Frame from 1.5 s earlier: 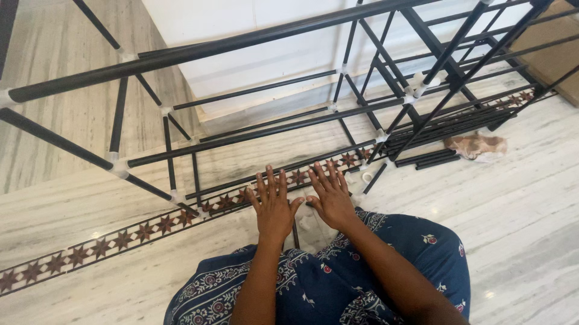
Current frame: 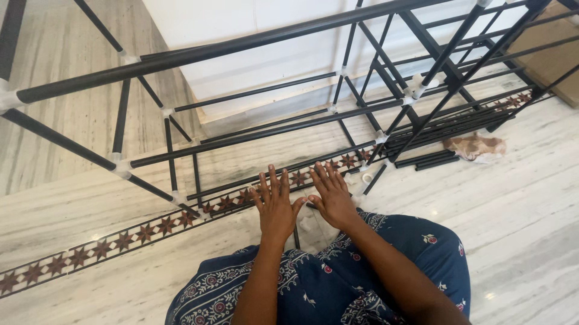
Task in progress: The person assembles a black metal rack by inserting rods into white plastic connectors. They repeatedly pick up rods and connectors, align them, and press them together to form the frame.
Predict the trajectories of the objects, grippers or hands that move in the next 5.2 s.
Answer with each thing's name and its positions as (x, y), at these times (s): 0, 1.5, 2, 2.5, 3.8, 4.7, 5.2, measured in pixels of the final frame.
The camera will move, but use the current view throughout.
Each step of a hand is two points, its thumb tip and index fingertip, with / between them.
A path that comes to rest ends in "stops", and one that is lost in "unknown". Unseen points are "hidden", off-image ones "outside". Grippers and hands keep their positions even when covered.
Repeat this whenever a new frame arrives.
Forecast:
short black rod with white tip: hidden hidden hidden hidden (355, 186) (326, 185) (333, 178)
short black rod: hidden (277, 197) (283, 205) (294, 209) (321, 226) stops
white plastic connector: hidden (313, 189) (320, 184) (329, 186) hidden (316, 207) (316, 207)
left hand: (307, 198)/(285, 170) (300, 196)/(300, 186) (311, 193)/(307, 186) (316, 218)/(316, 214) (302, 203)/(298, 198) (313, 209)/(310, 201) (315, 198)/(308, 191)
right hand: (309, 194)/(312, 169) (309, 201)/(306, 183) (313, 190)/(313, 185) (332, 194)/(324, 181) (325, 195)/(325, 190) (338, 166)/(336, 165) (341, 166)/(339, 168)

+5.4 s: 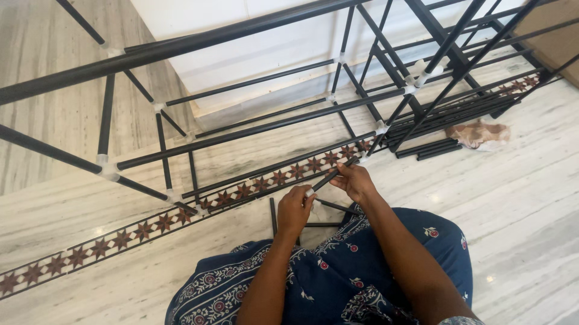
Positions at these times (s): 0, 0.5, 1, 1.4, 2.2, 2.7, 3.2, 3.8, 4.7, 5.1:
left hand: (316, 195)/(310, 188) (315, 193)/(309, 189) (312, 188)/(305, 195) (292, 182)/(307, 197) (309, 193)/(310, 197) (308, 195)/(308, 201) (307, 203)/(301, 206) (299, 193)/(303, 193) (297, 197)/(303, 189) (300, 201)/(304, 190)
right hand: (339, 163)/(335, 165) (338, 165)/(334, 169) (340, 162)/(335, 166) (340, 162)/(335, 164) (333, 168)/(333, 163) (332, 168)/(332, 164) (324, 175)/(327, 174) (332, 171)/(336, 167) stops

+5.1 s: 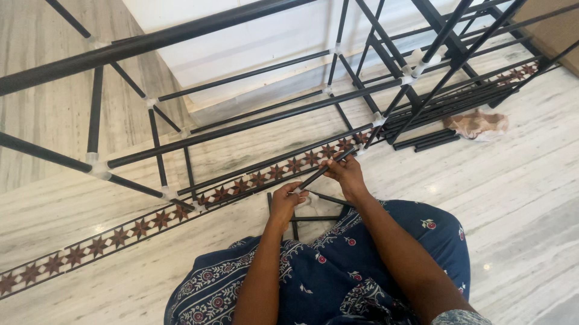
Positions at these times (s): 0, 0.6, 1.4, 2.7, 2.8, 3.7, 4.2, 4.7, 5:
short black rod with white tip: (324, 169) (321, 171) (327, 163) (326, 168) (325, 168) (329, 174) (369, 165) (378, 164) (378, 169)
left hand: (297, 196)/(301, 184) (293, 185)/(296, 183) (309, 192)/(309, 198) (313, 196)/(304, 196) (312, 196)/(304, 196) (313, 189)/(302, 199) (346, 312)/outside (330, 314)/(343, 324) (280, 180)/(278, 180)
right hand: (329, 161)/(331, 156) (323, 163)/(322, 167) (309, 178)/(310, 177) (310, 175)/(311, 176) (313, 175)/(314, 173) (320, 176)/(322, 178) (346, 174)/(354, 169) (360, 169)/(360, 173) (364, 169)/(364, 173)

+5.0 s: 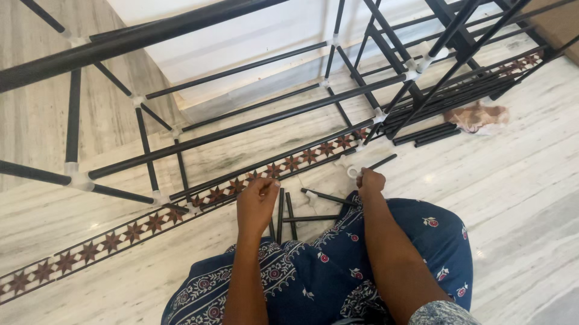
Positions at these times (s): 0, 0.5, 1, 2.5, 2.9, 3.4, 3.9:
short black rod with white tip: (377, 165) (410, 151) stops
bunch of short black rods: (292, 217) (292, 217) (292, 217) (291, 215) (290, 215) (289, 196) (289, 193)
short black rod: (309, 218) (309, 218) (309, 218) (309, 218) (309, 218) (307, 200) hidden
white plastic connector: (310, 197) (310, 197) (298, 194) (292, 145) stops
left hand: (278, 182)/(275, 181) (271, 214)/(261, 205) (300, 204)/(290, 195) (277, 192)/(276, 187) (265, 186)/(263, 181) (274, 184)/(267, 180) (279, 216)/(260, 206)
right hand: (363, 165)/(363, 169) (333, 175)/(335, 169) (307, 203)/(300, 195) (344, 169)/(338, 163) (316, 180)/(318, 170) (324, 198)/(319, 187) (298, 217)/(299, 203)

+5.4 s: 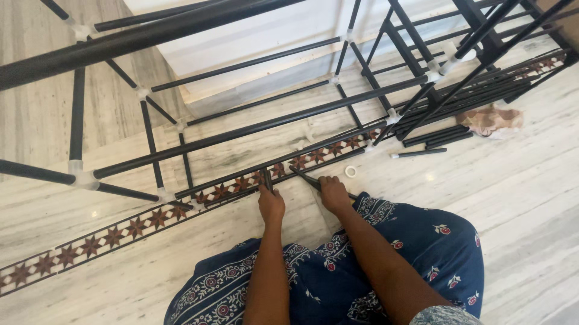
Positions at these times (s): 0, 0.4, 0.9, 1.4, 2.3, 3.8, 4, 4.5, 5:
bunch of short black rods: (291, 181) (300, 177) (300, 191) (297, 200) (290, 190) stops
left hand: (276, 189)/(267, 187) (279, 179)/(277, 177) (291, 180)/(292, 177) (307, 190)/(301, 184) (294, 190)/(295, 176) (294, 200)/(295, 179) (294, 200)/(295, 179) (291, 197)/(294, 178) (307, 192)/(301, 171)
right hand: (322, 192)/(321, 181) (323, 178)/(322, 168) (314, 200)/(310, 189) (295, 210)/(289, 198) (313, 196)/(314, 194) (342, 239)/(343, 238) (335, 236)/(337, 235) (319, 179)/(323, 166) (323, 186)/(320, 179)

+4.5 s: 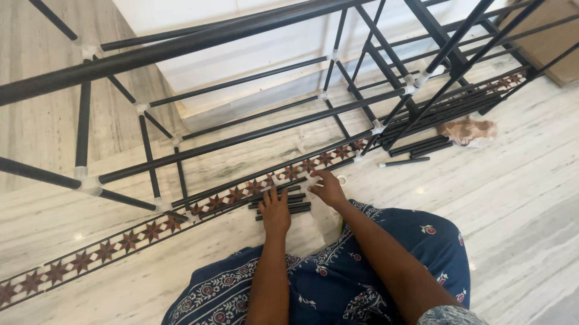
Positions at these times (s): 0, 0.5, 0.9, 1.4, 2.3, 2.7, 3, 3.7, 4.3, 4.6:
bunch of short black rods: (281, 203) (282, 203) (285, 272) stops
long black rod: (226, 32) (226, 32) (226, 32) (226, 32) (311, 77) (319, 72) (318, 79) (326, 81) (317, 97) (310, 104)
black rack frame with white connectors: (244, 125) (244, 125) (244, 125) (244, 125) (249, 137) (252, 130) (253, 133) (246, 124) (254, 117) (256, 110)
left hand: (282, 209)/(285, 190) (297, 203)/(291, 183) (310, 171)/(308, 169) outside (45, 162)/(43, 165) (58, 163)/(61, 171) (69, 162)/(69, 170) (12, 204)/outside (130, 202)/(72, 176) (182, 216)/(149, 199)
right hand: (309, 190)/(312, 177) (313, 197)/(310, 190) (309, 210)/(307, 208) (303, 225)/(299, 223) (90, 201)/(86, 176) (115, 192)/(108, 174) (117, 200)/(100, 169) (163, 195)/(141, 176) (134, 231)/(82, 196) (52, 250)/(7, 166)

